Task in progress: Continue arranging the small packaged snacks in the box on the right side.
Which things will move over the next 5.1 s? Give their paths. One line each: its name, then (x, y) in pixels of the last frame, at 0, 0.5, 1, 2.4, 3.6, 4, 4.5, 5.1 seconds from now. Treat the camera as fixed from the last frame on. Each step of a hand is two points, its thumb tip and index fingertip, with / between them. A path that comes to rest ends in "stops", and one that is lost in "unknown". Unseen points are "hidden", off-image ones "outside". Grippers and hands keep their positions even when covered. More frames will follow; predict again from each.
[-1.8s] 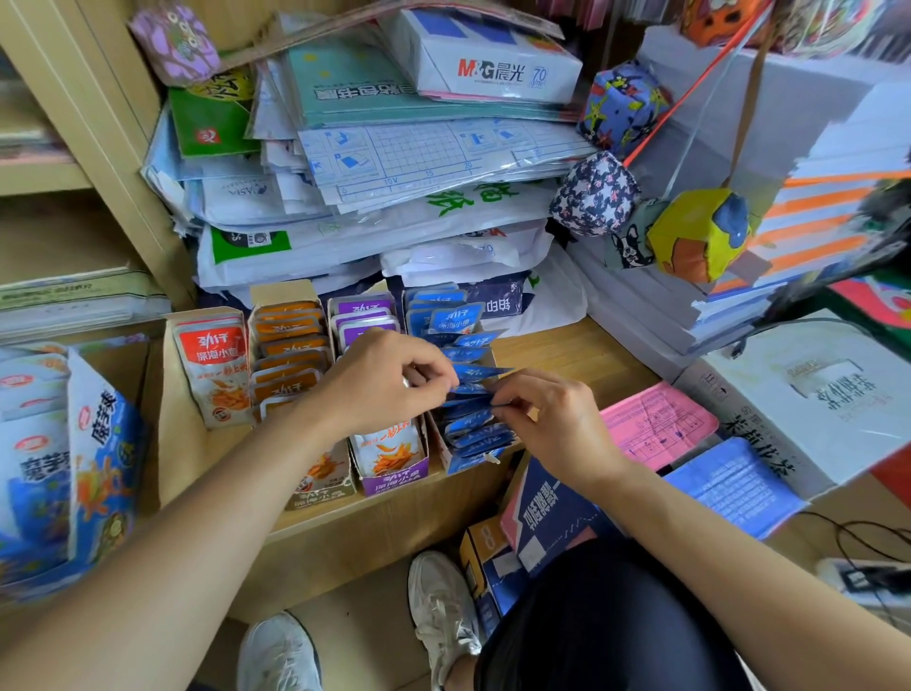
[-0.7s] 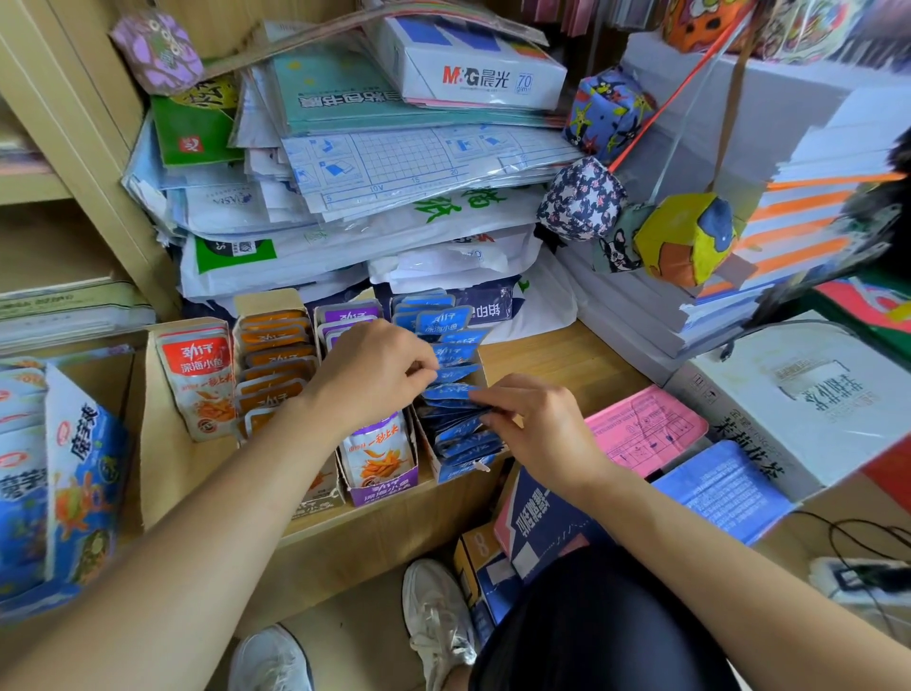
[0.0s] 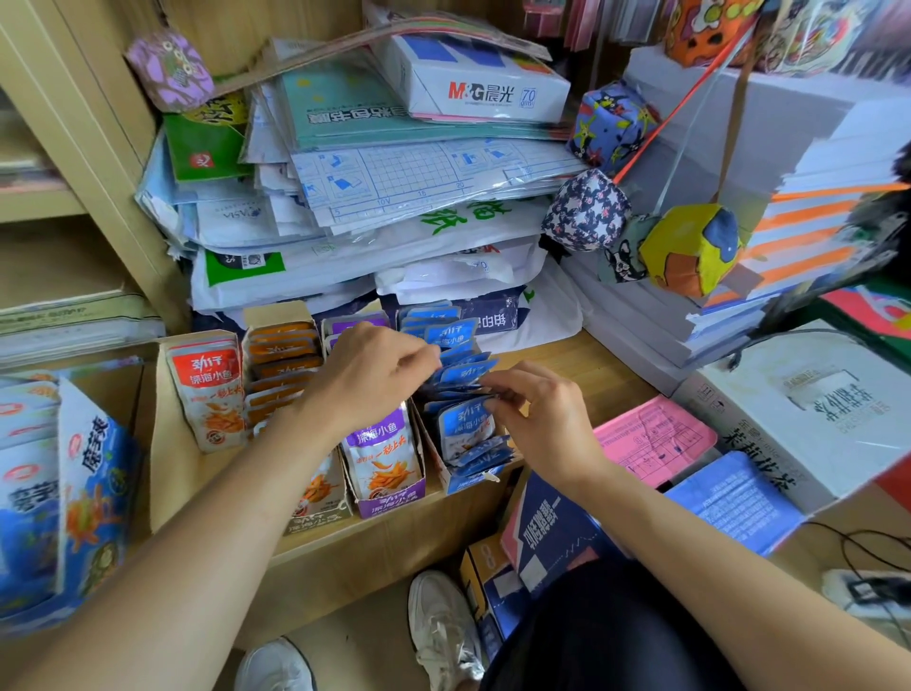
small blue fish snack packet: (467, 426) (467, 415) (468, 418) (468, 448) (481, 435) (484, 433) (489, 450) (482, 483)
left hand: (443, 346)/(426, 376) (424, 357)/(433, 340) (448, 407)/(468, 378) (451, 421)/(452, 395) (435, 389)/(423, 378) (444, 441)/(408, 414) (447, 452)/(437, 423) (460, 476)/(476, 469)
right hand: (490, 398)/(482, 376) (493, 384)/(473, 346) (539, 430)/(498, 394) (498, 449)/(487, 439) (490, 422)/(521, 360) (498, 425)/(507, 371) (507, 447)/(493, 394) (495, 475)/(497, 457)

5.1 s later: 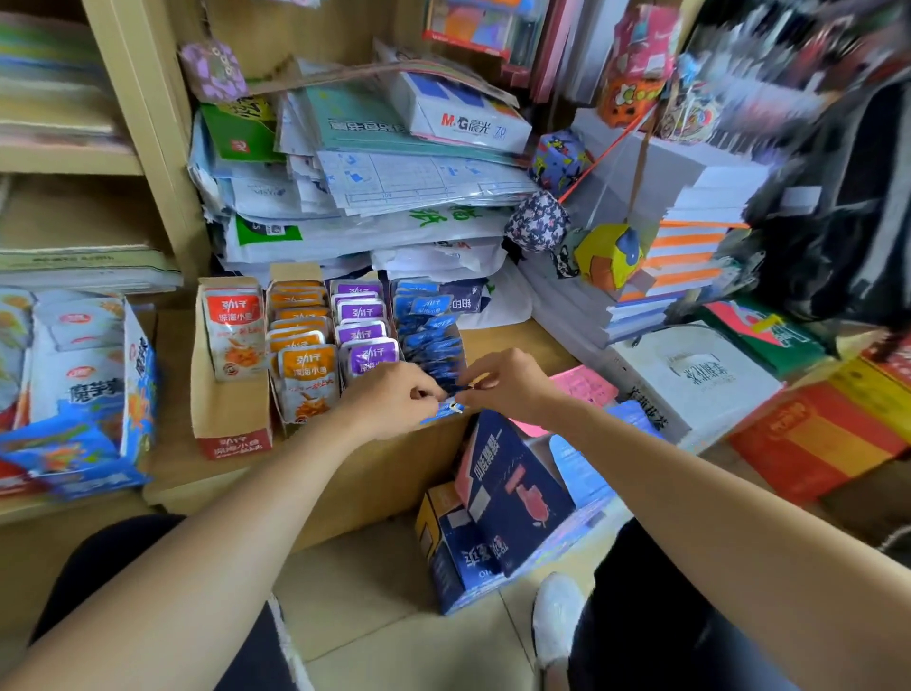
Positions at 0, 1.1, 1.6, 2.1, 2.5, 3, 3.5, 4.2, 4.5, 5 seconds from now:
small blue fish snack packet: (450, 403) (466, 372) (458, 377) (457, 383) (453, 393) (455, 388) (459, 392) (448, 371) stops
left hand: (434, 395)/(446, 394) (438, 343)/(430, 354) (419, 351)/(434, 344) (416, 337)/(422, 342) (436, 387)/(442, 346) (452, 380)/(443, 353) (435, 366)/(426, 368) (427, 333)/(425, 335) (428, 366)/(384, 325) (425, 368)/(407, 328)
right hand: (460, 397)/(462, 386) (480, 356)/(485, 344) (469, 364)/(466, 344) (478, 373)/(475, 367) (476, 383)/(471, 377) (481, 389)/(478, 382) (477, 386)/(469, 377) (454, 366)/(467, 304) (447, 373)/(456, 316) (444, 375)/(459, 306)

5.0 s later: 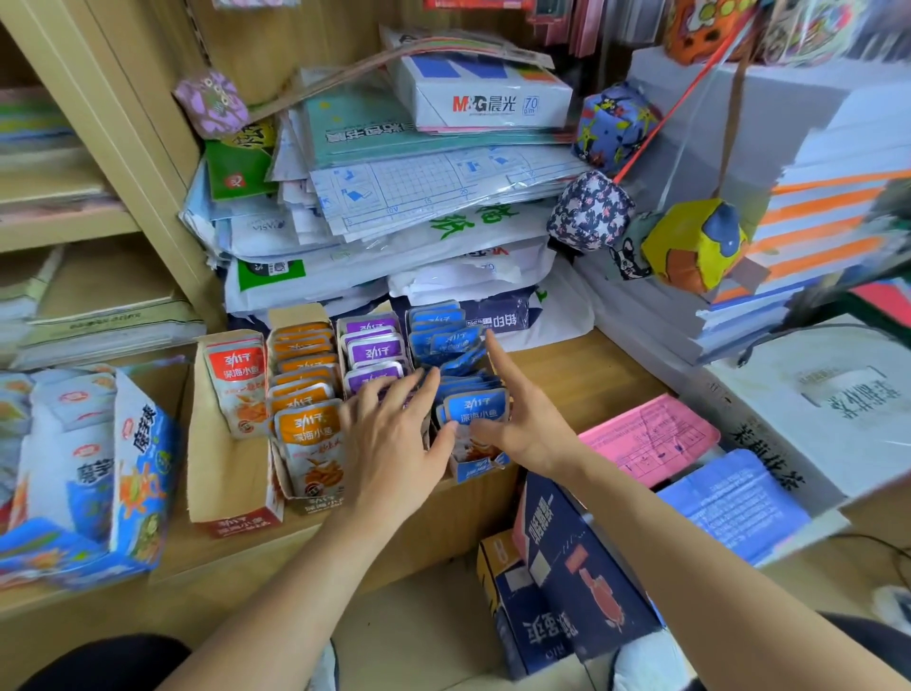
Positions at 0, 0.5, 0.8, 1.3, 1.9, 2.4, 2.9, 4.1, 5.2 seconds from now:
small blue fish snack packet: (477, 423) (475, 424) (475, 426) (476, 428) (473, 426) (486, 438) (484, 442) (483, 451) (485, 454)
left hand: (449, 419)/(425, 370) (457, 361)/(457, 352) (439, 357)/(433, 354) (410, 336)/(414, 324) (427, 339)/(426, 344) (429, 367)/(432, 353) (463, 435)/(437, 389) (462, 455)/(452, 458) (431, 434)/(440, 415)
right hand: (472, 427)/(487, 336) (474, 422)/(481, 341) (472, 423)/(472, 374) (476, 429)/(482, 334) (470, 428)/(457, 332) (482, 447)/(479, 345) (489, 443)/(491, 372) (518, 441)/(518, 445) (476, 463)/(461, 368)

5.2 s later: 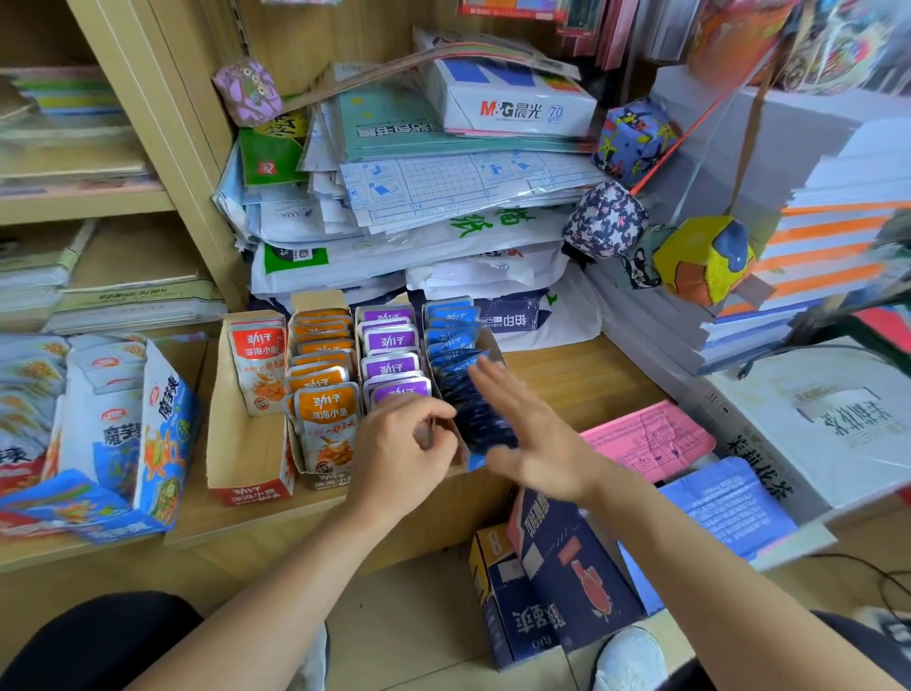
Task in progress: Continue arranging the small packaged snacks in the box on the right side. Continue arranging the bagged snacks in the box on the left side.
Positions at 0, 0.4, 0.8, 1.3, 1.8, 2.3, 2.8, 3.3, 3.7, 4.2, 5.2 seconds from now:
left hand: (442, 420)/(451, 403) (453, 379)/(430, 340) (446, 352)/(420, 313) (362, 367)/(365, 330) (326, 419)/(304, 356) (145, 499)/(170, 469) outside (32, 529)/(17, 475) (41, 526)/(34, 510) (41, 501)/(38, 469) (48, 505)/(43, 504)
right hand: (483, 450)/(473, 360) (465, 384)/(478, 331) (456, 350)/(463, 303) (419, 402)/(429, 332) (385, 440)/(386, 361) (260, 410)/(245, 398) (73, 426)/(72, 413) (107, 412)/(108, 383) (123, 421)/(110, 373) (94, 479)/(62, 486) (129, 411)/(125, 387)

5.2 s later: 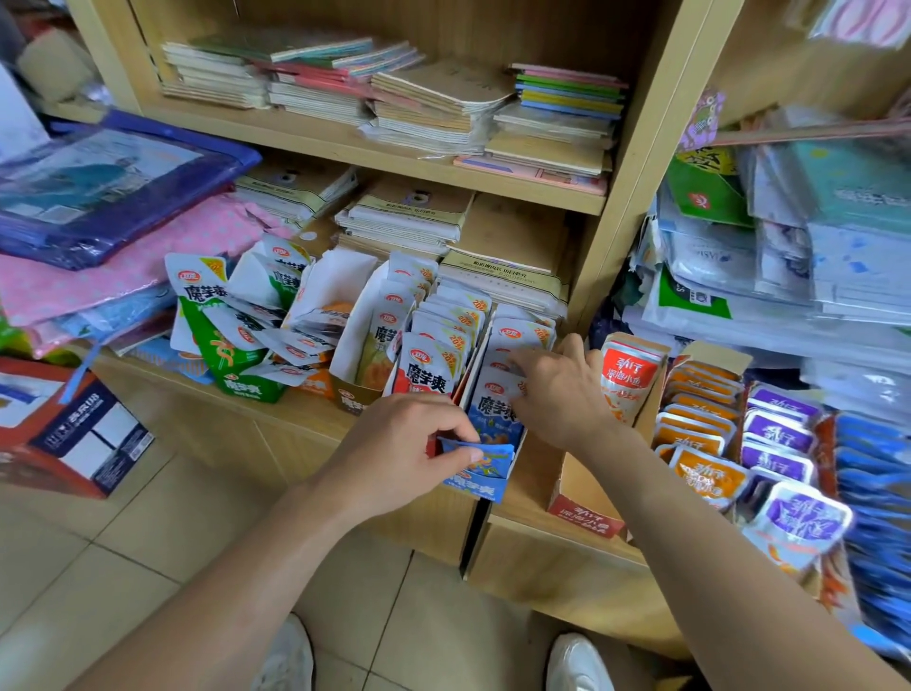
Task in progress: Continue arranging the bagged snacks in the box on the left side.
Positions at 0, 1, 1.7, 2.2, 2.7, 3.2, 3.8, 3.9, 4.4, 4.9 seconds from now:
blue and white konjac snack bag: (478, 457) (488, 416) (477, 425) (448, 325) (487, 372) (494, 397) (484, 436) (483, 440) (485, 437) (486, 430)
left hand: (478, 450)/(475, 448) (496, 376)/(477, 346) (478, 383)/(472, 377) (404, 333)/(383, 304) (463, 363)/(468, 344) (473, 400)/(463, 393) (487, 408)/(490, 396) (488, 413)/(493, 402) (490, 413)/(492, 405) (480, 404)/(480, 382)
right hand: (513, 385)/(512, 360) (515, 377)/(506, 363) (506, 410)/(493, 390) (503, 379)/(504, 355) (516, 368)/(525, 358) (512, 377)/(513, 359) (537, 371)/(528, 355) (523, 370)/(523, 343) (522, 372)/(526, 364) (513, 370)/(507, 370)

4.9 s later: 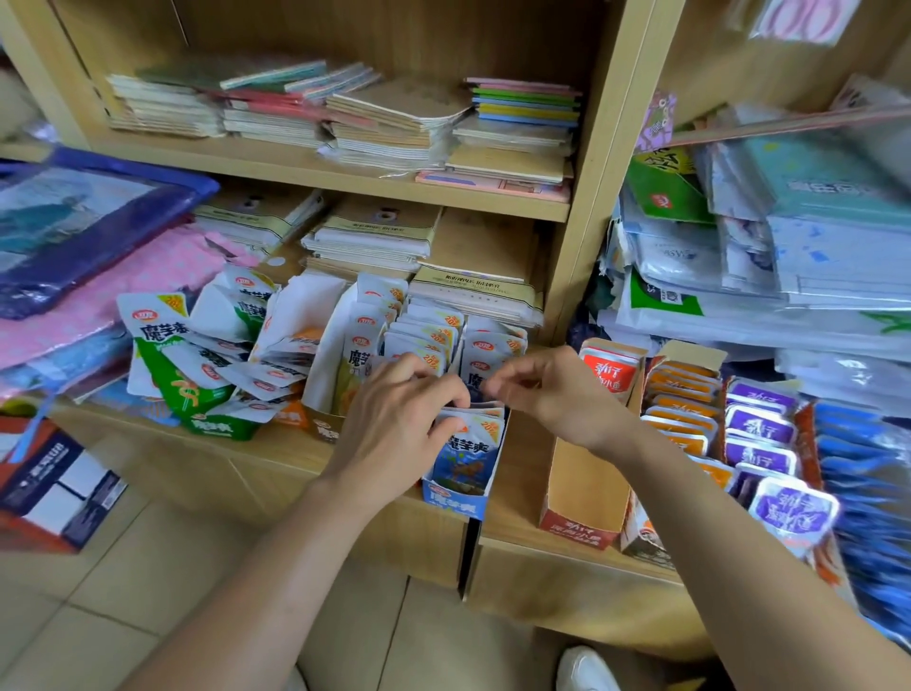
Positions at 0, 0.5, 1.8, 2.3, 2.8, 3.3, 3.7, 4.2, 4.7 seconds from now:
blue and white konjac snack bag: (467, 450) (472, 449) (480, 412) (487, 406) (568, 300) (534, 307) (501, 325) (489, 332) (491, 330)
left hand: (459, 424)/(456, 401) (462, 416)/(467, 402) (492, 356)/(484, 342) (479, 381)/(489, 319) (473, 369)/(481, 314) (478, 367)/(477, 354) (472, 372)/(468, 345) (466, 365)/(466, 334) (470, 372)/(467, 334)
right hand: (489, 387)/(483, 387) (508, 369)/(510, 363) (503, 361)/(509, 362) (518, 360)/(511, 363) (620, 271)/(614, 293) (575, 286)/(566, 296) (516, 300)/(525, 320) (503, 324)/(501, 337) (517, 335)/(499, 324)

